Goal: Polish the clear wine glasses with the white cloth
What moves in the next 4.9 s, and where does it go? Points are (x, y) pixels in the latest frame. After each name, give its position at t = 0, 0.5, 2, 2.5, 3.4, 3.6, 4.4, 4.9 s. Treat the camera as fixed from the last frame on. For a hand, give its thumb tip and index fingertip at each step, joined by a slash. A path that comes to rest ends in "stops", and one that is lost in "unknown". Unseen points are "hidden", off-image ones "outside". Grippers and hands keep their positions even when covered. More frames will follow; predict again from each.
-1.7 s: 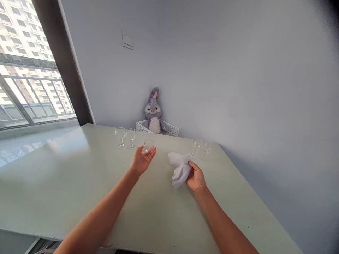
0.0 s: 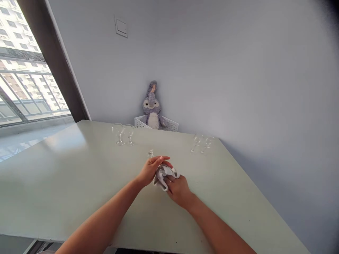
white cloth: (165, 176) (171, 170) (177, 159) (173, 160) (175, 167) (167, 170) (160, 194) (160, 194)
clear wine glass: (162, 168) (168, 164) (178, 164) (176, 160) (159, 159) (158, 159) (202, 148) (209, 149)
left hand: (162, 158)/(169, 157) (166, 162)/(168, 157) (170, 174)/(168, 180) (169, 169)/(169, 174) (163, 158)/(158, 154) (163, 158)/(154, 151) (172, 170)/(167, 155) (167, 165)/(163, 155)
right hand: (164, 184)/(162, 182) (169, 172)/(168, 175) (178, 164)/(173, 162) (179, 162)/(172, 160) (177, 162)/(175, 164) (172, 165)/(164, 167) (191, 156)/(190, 156) (205, 155)/(205, 154)

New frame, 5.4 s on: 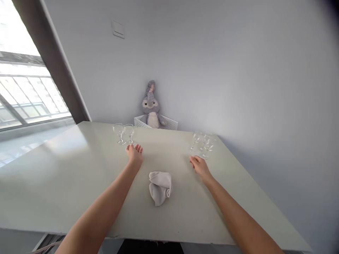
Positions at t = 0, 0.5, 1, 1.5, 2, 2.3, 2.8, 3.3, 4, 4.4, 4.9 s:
white cloth: (160, 187) (160, 189) (181, 174) (174, 170) (173, 170) (172, 172) (171, 173) (171, 173) (172, 172) (178, 177) (180, 173)
clear wine glass: (129, 133) (129, 133) (158, 144) (163, 155) (168, 158) (166, 161) (170, 161) (169, 162) (171, 161) (171, 163) (172, 160)
left hand: (132, 144)/(130, 144) (123, 131)/(129, 132) (154, 141)/(155, 141) (167, 157)/(166, 150) (165, 155)/(166, 153) (167, 158)/(167, 154) (173, 166)/(170, 155) (170, 163)/(171, 156) (172, 167)/(172, 155) (173, 165)/(174, 156) (173, 164)/(175, 155)
right hand: (191, 157)/(191, 163) (164, 181)/(164, 176) (191, 156)/(191, 151) (176, 167)/(173, 158) (180, 167)/(177, 157) (176, 168)/(177, 157) (169, 174)/(167, 172) (173, 168)/(169, 171) (176, 166)/(172, 169) (181, 161)/(177, 165) (182, 161)/(177, 165)

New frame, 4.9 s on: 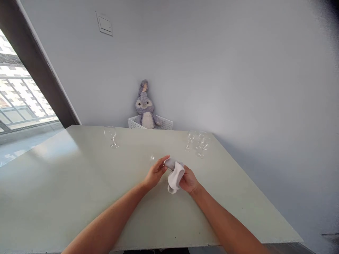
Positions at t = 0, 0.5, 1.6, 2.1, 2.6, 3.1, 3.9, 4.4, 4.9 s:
white cloth: (175, 176) (178, 179) (165, 179) (164, 179) (171, 180) (169, 158) (161, 165) (160, 173) (162, 166)
clear wine glass: (167, 163) (167, 164) (167, 165) (166, 166) (169, 167) (164, 160) (165, 151) (153, 159) (150, 151)
left hand: (168, 167)/(170, 158) (167, 167)/(169, 157) (165, 162)/(169, 161) (163, 160)/(167, 162) (165, 170)/(165, 166) (159, 162)/(158, 164) unknown
right hand: (177, 163)/(173, 167) (176, 164)/(172, 167) (167, 175)/(167, 175) (167, 175)/(167, 175) (175, 171)/(172, 174) (170, 171)/(168, 160) (163, 157)/(163, 156) (159, 166)/(161, 170) (162, 164)/(160, 164)

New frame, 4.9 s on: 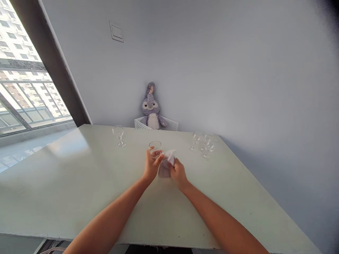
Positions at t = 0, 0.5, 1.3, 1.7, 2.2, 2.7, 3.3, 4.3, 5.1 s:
white cloth: (166, 164) (172, 163) (169, 177) (167, 184) (162, 185) (162, 185) (162, 185) (157, 182) (155, 190)
clear wine glass: (155, 150) (160, 158) (173, 160) (155, 149) (177, 157) (197, 145) (201, 146) stops
left hand: (162, 156)/(157, 150) (162, 161)/(164, 152) (174, 169)/(169, 154) (161, 154)/(154, 144) (176, 168)/(173, 149) (149, 154)/(145, 149) (145, 156)/(142, 151) (144, 163)/(140, 161) (140, 178)/(141, 165)

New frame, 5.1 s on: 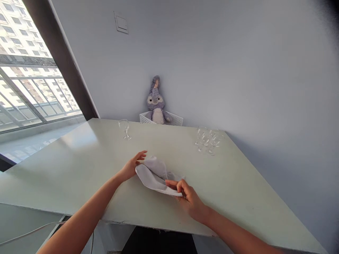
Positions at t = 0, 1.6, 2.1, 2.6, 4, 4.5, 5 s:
white cloth: (157, 177) (148, 194) (162, 174) (180, 158) (165, 169) (170, 167) (169, 166)
clear wine glass: (124, 129) (124, 129) (123, 129) (157, 138) (162, 152) (165, 154) (165, 154)
left hand: (144, 168)/(145, 157) (126, 166)/(123, 160) (113, 130)/(119, 131) (152, 136)/(151, 136) (167, 154)/(170, 149) (170, 155)/(170, 152) (169, 154)/(170, 153)
right hand: (178, 196)/(182, 195) (157, 203)/(146, 201) (159, 174)/(157, 174) (186, 150)/(181, 150) (169, 158)/(167, 161) (174, 159)/(172, 163) (173, 160)/(171, 162)

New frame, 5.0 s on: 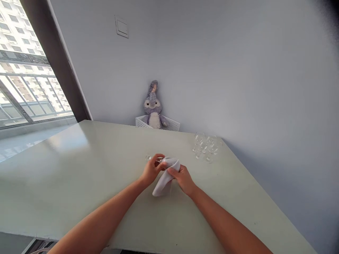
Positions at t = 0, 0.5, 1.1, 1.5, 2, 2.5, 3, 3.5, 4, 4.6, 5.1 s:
white cloth: (166, 177) (167, 171) (170, 171) (173, 155) (177, 158) (169, 165) (175, 173) (171, 185) (171, 185) (171, 185) (160, 185)
clear wine glass: (162, 162) (165, 163) (170, 162) (170, 160) (173, 157) (163, 159) (165, 162) (172, 177) (217, 158) (212, 155) (213, 158)
left hand: (166, 162)/(166, 160) (165, 160)/(168, 158) (163, 165)/(166, 157) (162, 160)/(164, 158) (169, 168)/(170, 159) (167, 161)/(163, 152) (169, 166)/(161, 153) (177, 181)/(171, 161) (172, 173)/(174, 166) (159, 157)/(163, 154) unknown
right hand: (171, 169)/(168, 170) (167, 174)/(166, 173) (174, 167)/(172, 169) (172, 170)/(171, 163) (182, 158)/(174, 159) (169, 169)/(169, 171) (173, 162)/(167, 167) (172, 167)/(171, 163) (209, 164)/(209, 172) (212, 168)/(211, 164) (164, 181)/(168, 170)

